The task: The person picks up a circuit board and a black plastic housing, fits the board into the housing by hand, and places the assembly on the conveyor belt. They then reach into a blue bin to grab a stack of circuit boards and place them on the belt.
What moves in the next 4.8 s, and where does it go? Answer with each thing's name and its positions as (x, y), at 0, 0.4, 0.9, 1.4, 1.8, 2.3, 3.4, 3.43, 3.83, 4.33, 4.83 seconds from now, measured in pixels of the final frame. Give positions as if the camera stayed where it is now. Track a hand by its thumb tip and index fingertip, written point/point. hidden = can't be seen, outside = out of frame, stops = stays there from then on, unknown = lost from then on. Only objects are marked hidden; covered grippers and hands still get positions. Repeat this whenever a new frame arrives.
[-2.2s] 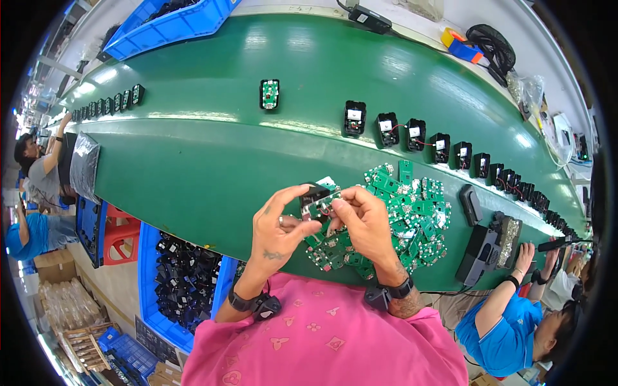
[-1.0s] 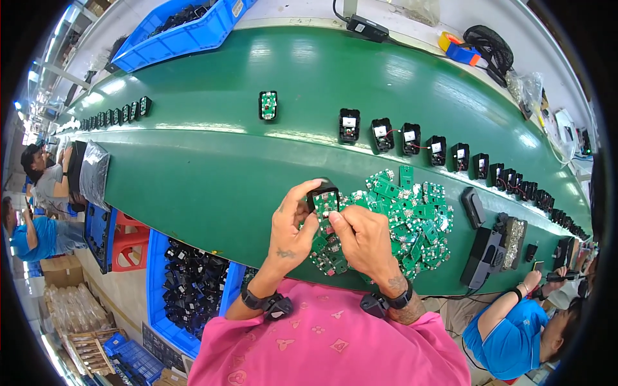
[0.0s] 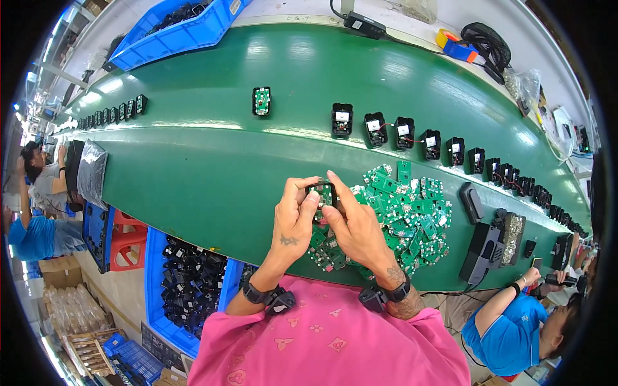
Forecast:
black plastic housing: (322, 199) (320, 199) (295, 155) (306, 145) (281, 114) stops
green circuit board: (322, 200) (320, 201) (295, 155) (301, 145) (281, 113) stops
black plastic housing: (342, 120) (342, 120) (342, 120) (342, 120) (342, 120) (349, 121) (330, 183) (331, 183) (341, 190) (347, 185) (354, 186)
green circuit board: hidden hidden hidden hidden hidden (327, 188) (341, 205) (343, 205) (347, 197) (355, 193) (361, 200)
left hand: (314, 194)/(313, 182) (317, 198)/(315, 184) (289, 148)/(290, 143) (297, 137)/(302, 139) (279, 108)/(276, 99) (330, 146)/(335, 106) (338, 213)/(339, 176) (339, 214)/(338, 173) (348, 209)/(348, 178) (352, 193)/(352, 170) (353, 203)/(363, 181)
right hand: (331, 207)/(330, 174) (330, 206)/(327, 174) (357, 188)/(358, 166) (348, 206)/(348, 185) (329, 207)/(326, 191) (344, 199)/(344, 195) (357, 200)/(354, 200) (358, 200)/(355, 200) (350, 202)/(348, 195) (365, 202)/(367, 200) (366, 210)/(367, 209)

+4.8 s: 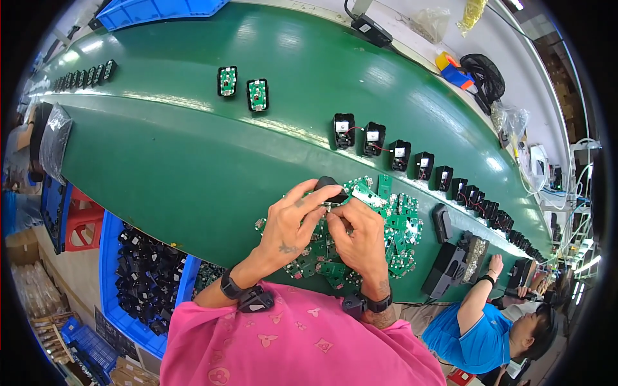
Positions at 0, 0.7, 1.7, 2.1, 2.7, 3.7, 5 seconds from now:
black plastic housing: (329, 193) (322, 195) (342, 200) (335, 201) (339, 201) (326, 176) (311, 105)
green circuit board: (329, 206) (320, 201) (343, 207) (335, 204) hidden (324, 176) (311, 105)
black plastic housing: (344, 130) (344, 130) (344, 130) (344, 130) (344, 130) (344, 130) (340, 189)
left hand: (320, 208)/(335, 186) (321, 212)/(320, 175) (314, 202)/(329, 176) (322, 195)/(323, 181) (321, 210)/(324, 199) (312, 166)/(328, 169) (336, 200)/(347, 174)
right hand: (332, 218)/(334, 216) (331, 201)/(336, 205) (340, 203)/(343, 215) (333, 201)/(341, 191) (329, 216)/(336, 188) (351, 209)/(350, 186) (369, 204)/(366, 196)

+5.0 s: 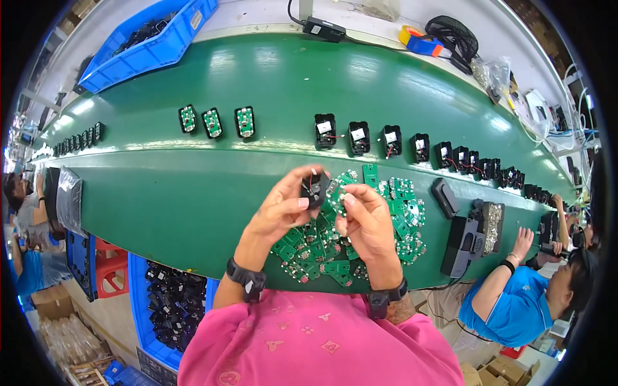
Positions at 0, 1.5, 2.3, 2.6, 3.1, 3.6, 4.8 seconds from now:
black plastic housing: (314, 189) (323, 197) (328, 201) (331, 195) (337, 199) (333, 197) (326, 195)
green circuit board: (337, 198) (325, 214) (332, 211) (332, 210) (338, 206) (334, 202) (331, 211)
left hand: (308, 200)/(319, 173) (323, 216)/(328, 204) (331, 217)/(331, 208) (336, 223)/(327, 177) (338, 216)/(336, 185) (336, 211)/(332, 181) (324, 218)/(332, 190)
right hand: (347, 197)/(343, 190) (337, 213)/(333, 201) (346, 210)/(346, 202) (345, 209)/(346, 201) (343, 210)/(340, 198) (346, 205)/(345, 201) (338, 219)/(341, 220)

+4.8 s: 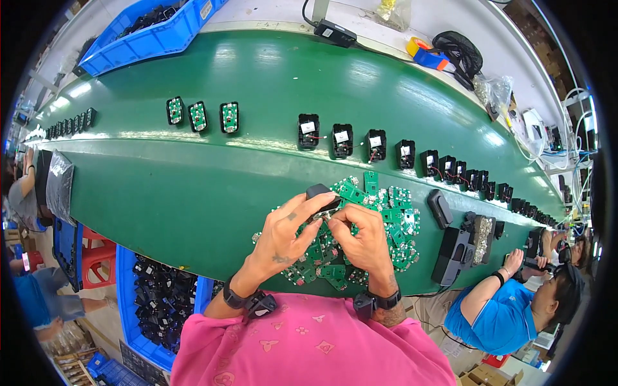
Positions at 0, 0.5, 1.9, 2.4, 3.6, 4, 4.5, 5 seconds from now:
black plastic housing: (323, 199) (317, 202) (317, 201) (313, 208) (258, 122) stops
green circuit board: (326, 215) (320, 218) (321, 213) (314, 209) (259, 121) stops
black plastic housing: (308, 130) (308, 130) (308, 130) (308, 130) (308, 130) (306, 133) (320, 205) (317, 202)
left hand: (319, 221)/(329, 193) (316, 223)/(329, 197) (294, 216)/(307, 183) (305, 205)/(311, 188) (259, 116)/(257, 95) (305, 147)/(305, 119) (307, 206)/(318, 200) (318, 216)/(323, 205)
right hand: (333, 223)/(335, 224) (329, 223)/(331, 224) (325, 218)/(331, 230) (320, 212)/(329, 216) (297, 240)/(303, 230) (342, 212)/(344, 202) (353, 215)/(351, 215) (344, 209)/(341, 213)

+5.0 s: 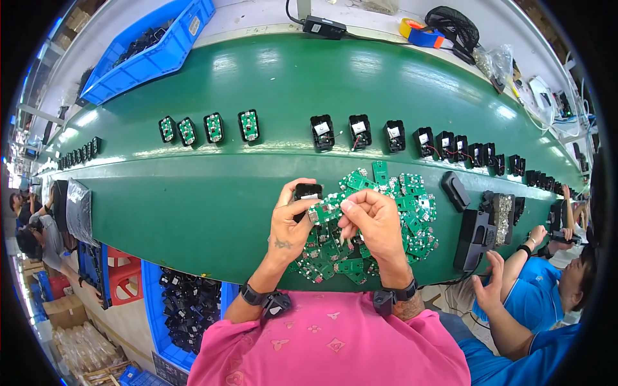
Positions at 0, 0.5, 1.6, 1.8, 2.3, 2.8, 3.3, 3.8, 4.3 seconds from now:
black plastic housing: (308, 199) (322, 203) (342, 204) (335, 198) (337, 198) (345, 204) (333, 200) (342, 202) (341, 201)
green circuit board: (328, 208) (335, 207) (342, 211) (341, 207) (344, 208) (348, 215) (333, 207) (344, 206) (339, 205)
left hand: (321, 212)/(325, 201) (338, 225)/(321, 179) (343, 220)/(337, 186) (339, 214)/(327, 177) (339, 215)/(326, 178) (342, 220)/(338, 184) (329, 210)/(318, 177) (340, 222)/(329, 182) (324, 209)/(329, 179)
right hand: (345, 203)/(343, 207) (348, 203)/(347, 207) (348, 213)/(342, 206) (354, 209)/(355, 206) (351, 221)/(353, 222) (358, 224)/(358, 225) (346, 213)/(351, 216) (353, 210)/(351, 213) (350, 213)/(357, 224)

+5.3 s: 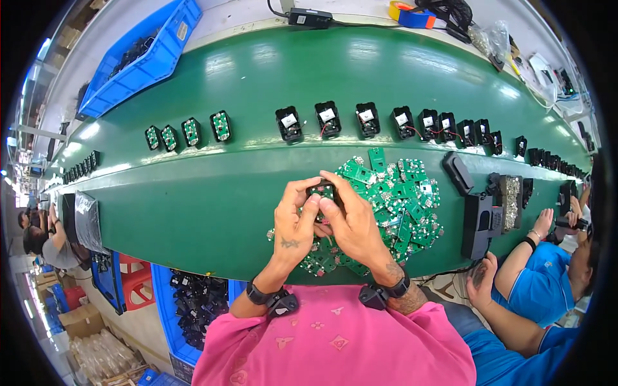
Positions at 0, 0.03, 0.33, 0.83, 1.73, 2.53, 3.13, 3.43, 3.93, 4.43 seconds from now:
black plastic housing: (322, 198) (321, 198) (321, 198) (322, 196) hidden (245, 122) stops
green circuit board: (322, 200) (321, 200) (322, 199) hidden hidden (245, 121) stops
black plastic housing: (289, 124) (289, 124) (289, 124) (289, 124) (289, 124) (284, 178) (314, 181) (324, 184) (334, 191) (330, 187)
left hand: (314, 197)/(315, 181) (314, 198)/(315, 181) (317, 198)/(316, 182) (318, 203)/(317, 188) (271, 127)/(260, 93) (293, 189)/(300, 183) (326, 211)/(305, 165) (331, 211)/(314, 164) (332, 205)/(331, 175) (324, 207)/(326, 176)
right hand: (328, 199)/(324, 175) (328, 199)/(324, 174) (328, 197)/(321, 174) (327, 198)/(323, 178) (299, 211)/(293, 194) (332, 186)/(335, 193) (330, 188)/(336, 199) (335, 194)/(344, 202) (335, 203)/(332, 196) (342, 210)/(343, 212)

